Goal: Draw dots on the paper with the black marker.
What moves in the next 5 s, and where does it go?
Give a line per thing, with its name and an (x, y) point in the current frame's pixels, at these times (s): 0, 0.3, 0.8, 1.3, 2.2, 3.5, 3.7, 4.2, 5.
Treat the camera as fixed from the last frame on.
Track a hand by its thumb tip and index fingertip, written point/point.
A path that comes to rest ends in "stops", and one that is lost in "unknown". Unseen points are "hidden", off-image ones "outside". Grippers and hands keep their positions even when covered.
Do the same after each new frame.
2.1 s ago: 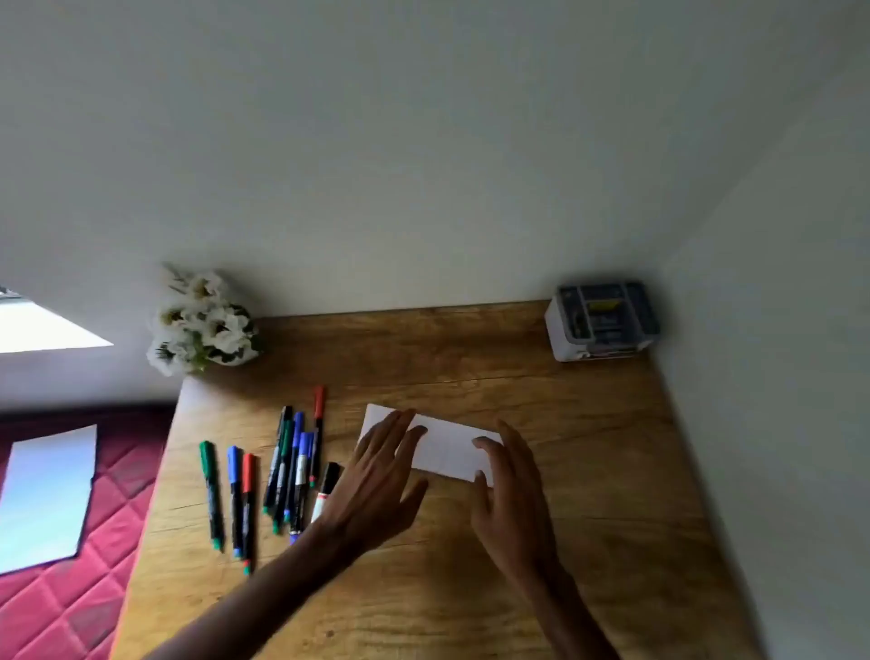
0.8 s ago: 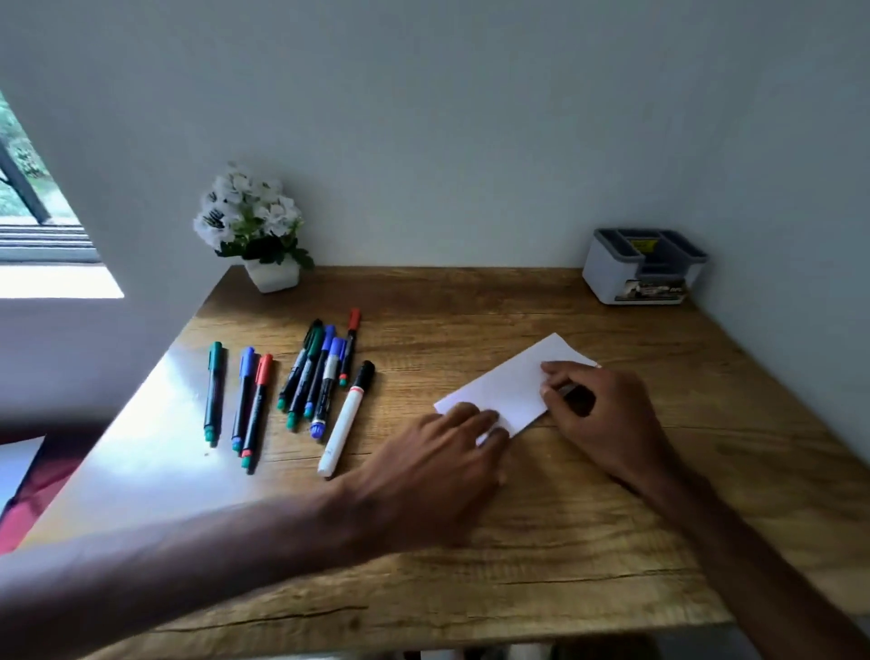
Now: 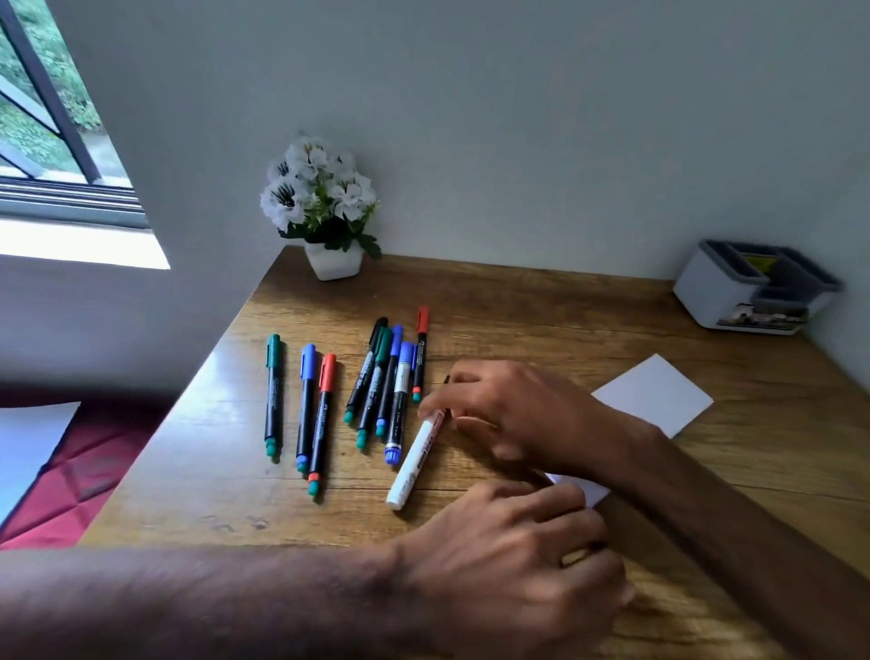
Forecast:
white-barreled black marker: (420, 449) (472, 428) (646, 374) (639, 383) (616, 401) (600, 408) (581, 396) (603, 410) (661, 370)
black marker cap: (447, 381) (477, 363) (572, 355) (581, 384) (578, 389) (580, 396) (565, 388) (531, 397) (543, 381)
left hand: (623, 567)/(578, 561) (624, 568)/(596, 553) (569, 406)/(562, 326) (593, 400)/(584, 367) (585, 408)/(580, 382) (581, 396)/(587, 412) (567, 379)/(562, 413) (580, 387)/(586, 414) (541, 355)/(552, 400)
right hand: (448, 422)/(414, 399) (475, 406)/(458, 392) (617, 365)/(606, 356) (640, 389)/(632, 364) (593, 403)/(572, 375) (581, 408)/(570, 392) (583, 402)/(567, 379) (577, 407)/(575, 394) (651, 362)/(635, 319)

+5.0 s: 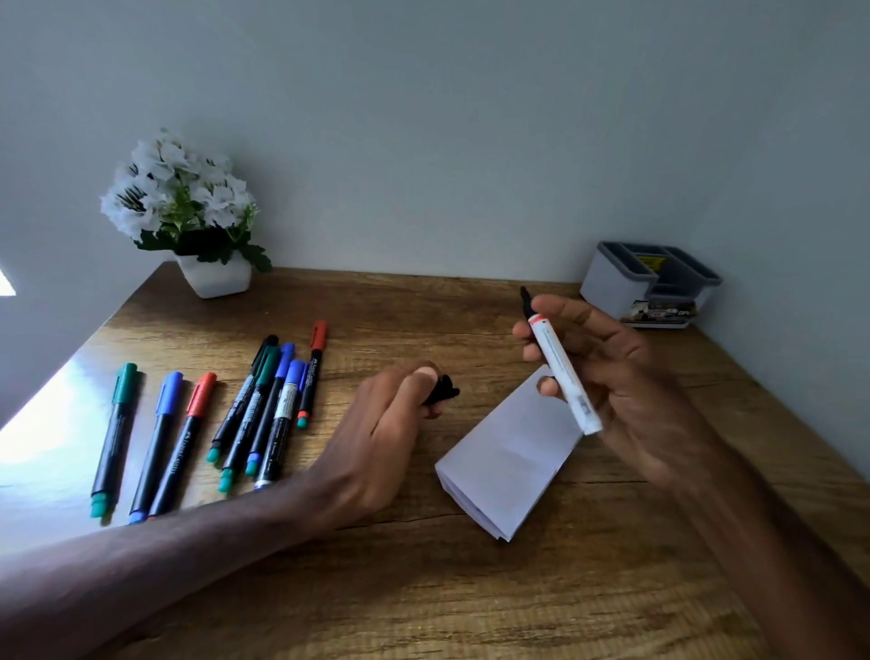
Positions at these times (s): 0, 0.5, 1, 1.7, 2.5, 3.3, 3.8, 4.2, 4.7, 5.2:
folded white paper: (519, 449) (519, 449) (520, 429) (503, 423) stops
white-barreled black marker: (561, 367) (555, 392) (598, 368) (593, 429) (573, 436) (564, 445) (564, 440) (561, 433) (560, 428) (588, 404)
black marker cap: (440, 389) (431, 401) (451, 427) (442, 408) (445, 417) (446, 416) (445, 417) (445, 416) (445, 415) (437, 399)
left hand: (428, 360)/(448, 410) (459, 391)/(477, 395) (498, 491)/(502, 405) (495, 494)/(511, 421) (482, 497)/(502, 419) (484, 498)/(499, 420) (485, 498)/(500, 423) (483, 497)/(500, 425) (484, 499)/(499, 419) (486, 494)/(494, 381)
right hand: (546, 359)/(526, 315) (500, 374)/(494, 378) (547, 346)/(519, 345) (527, 448)/(519, 428) (517, 463)/(512, 466) (498, 479)/(503, 478) (500, 471)/(503, 469) (501, 462)/(501, 462) (501, 455)/(504, 457) (525, 422)/(528, 429)

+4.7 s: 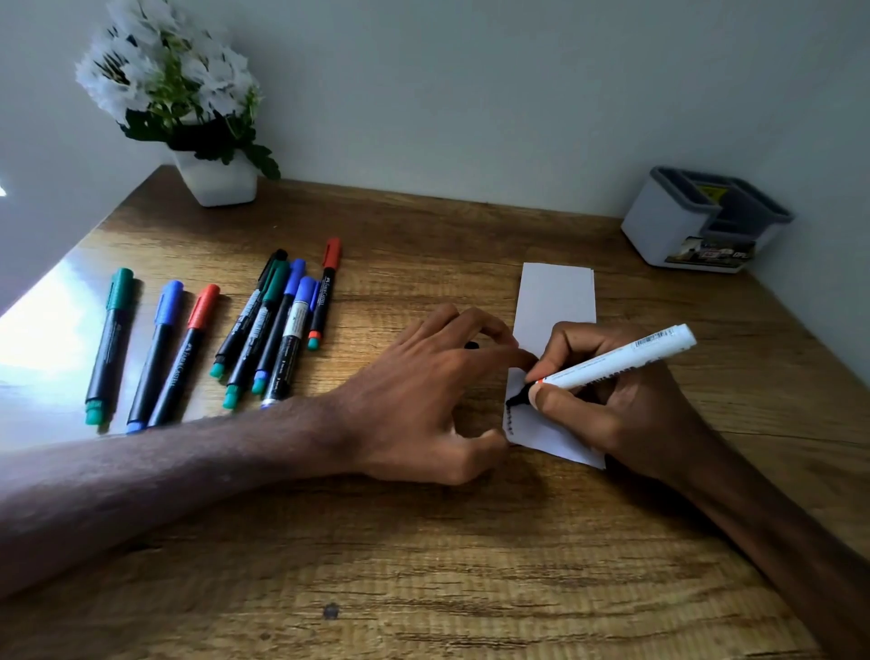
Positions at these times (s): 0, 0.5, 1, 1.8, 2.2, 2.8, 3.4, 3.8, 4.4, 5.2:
white-barreled black marker: (605, 365) (639, 341) (639, 318) (615, 327) (602, 327) (595, 321) (630, 271) (771, 142) (714, 188) (717, 186)
black marker cap: (472, 346) (463, 328) (456, 310) (479, 328) (489, 336) (494, 323) (625, 223) (837, 109) (719, 180) (722, 179)
left hand: (512, 435)/(530, 354) (515, 430)/(529, 312) (458, 330)/(485, 250) (495, 346)/(515, 296) (515, 343)/(523, 337) (521, 334)/(527, 355) (571, 254)/(573, 263) (552, 309)/(573, 285) (553, 319)/(572, 297) (541, 342)/(563, 312)
right hand: (534, 391)/(536, 394) (563, 357)/(565, 365) (595, 306)/(557, 297) (569, 324)/(557, 315) (576, 340)/(556, 325) (568, 336)/(556, 307) (630, 267)/(619, 255) (787, 144)/(805, 116) (715, 194)/(717, 184) (562, 267)/(563, 268)

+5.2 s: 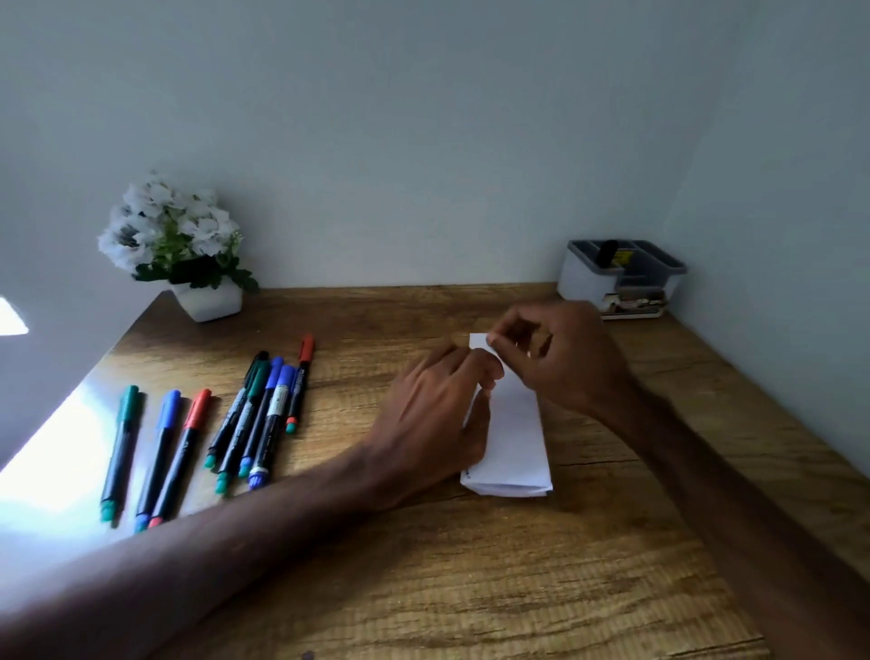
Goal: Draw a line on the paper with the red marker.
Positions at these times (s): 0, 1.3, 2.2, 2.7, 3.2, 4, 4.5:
red marker with black barrel: (299, 384) (392, 385) (485, 384) (482, 385) (525, 347) (534, 403) (529, 401)
red marker cap: (306, 348) (421, 330) (446, 388) (440, 388) (427, 365) (444, 387) (441, 391)
left hand: (483, 401)/(497, 375) (419, 344)/(400, 374) (451, 393)/(453, 375) (450, 396)/(447, 385) (432, 369)/(427, 388) (465, 474)/(451, 391) (470, 477)/(459, 396)
right hand: (491, 338)/(493, 339) (458, 359)/(454, 360) (467, 390)/(443, 376) (459, 391)/(445, 367) (535, 353)/(506, 328) (480, 427)/(464, 411) (479, 442)/(478, 450)

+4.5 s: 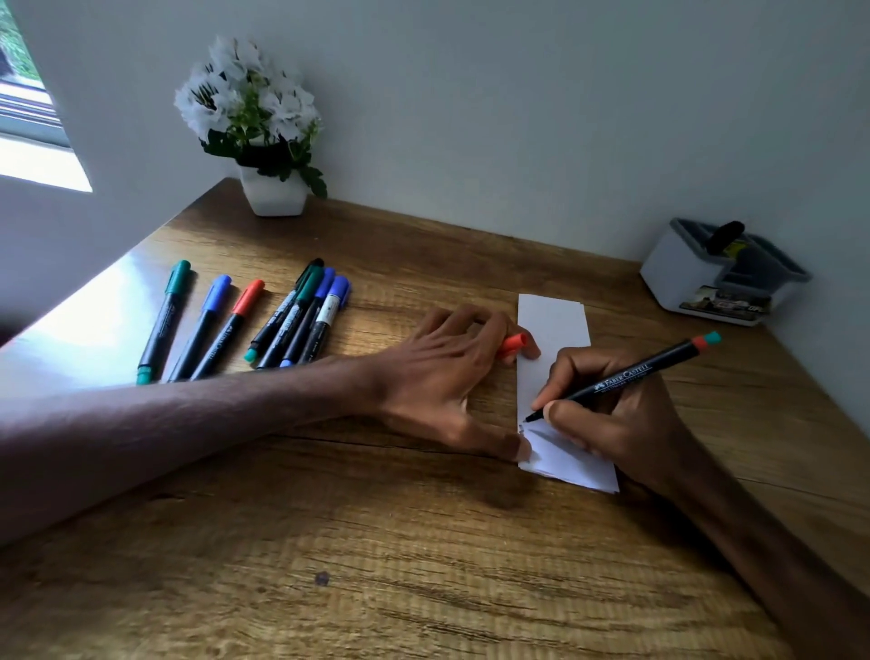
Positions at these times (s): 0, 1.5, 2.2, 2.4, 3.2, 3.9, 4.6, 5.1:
red marker with black barrel: (623, 377) (614, 380) (612, 376) (611, 374) (612, 365) (623, 352) (602, 337) (596, 341)
right hand: (543, 409)/(541, 417) (532, 409)/(529, 412) (532, 400)/(528, 404) (532, 399)/(528, 401) (532, 387)/(529, 388) (543, 363)/(541, 371) (535, 371)/(530, 378) (531, 376)/(525, 380)

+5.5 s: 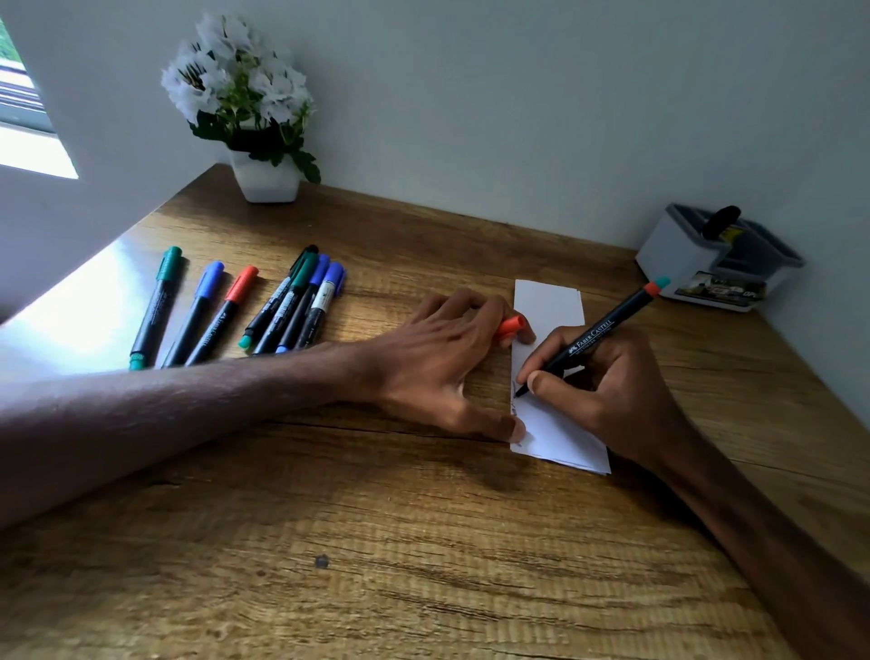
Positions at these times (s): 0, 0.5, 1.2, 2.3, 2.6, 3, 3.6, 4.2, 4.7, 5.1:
red marker with black barrel: (594, 335) (592, 339) (639, 308) (596, 315) (587, 328) (586, 321) (581, 316) (617, 301) (864, 183) (810, 189)
red marker cap: (511, 325) (511, 326) (502, 296) (508, 326) (504, 334) (511, 327) (511, 326) (610, 261) outside (859, 156)
left hand: (519, 425)/(520, 336) (519, 425)/(517, 333) (507, 310)/(499, 321) (523, 330)/(521, 335) (516, 335)/(512, 352) (517, 338)/(524, 329) (521, 335)/(519, 339) (610, 261)/(609, 254) (579, 292)/(583, 278) (570, 307)/(585, 287)
right hand: (529, 374)/(522, 378) (526, 379)/(521, 384) (580, 315)/(554, 322) (537, 327)/(534, 313) (520, 339)/(525, 323) (567, 302)/(545, 315) (555, 306)/(540, 315) (606, 313)/(606, 283) (860, 186)/outside (826, 181)/(866, 149)

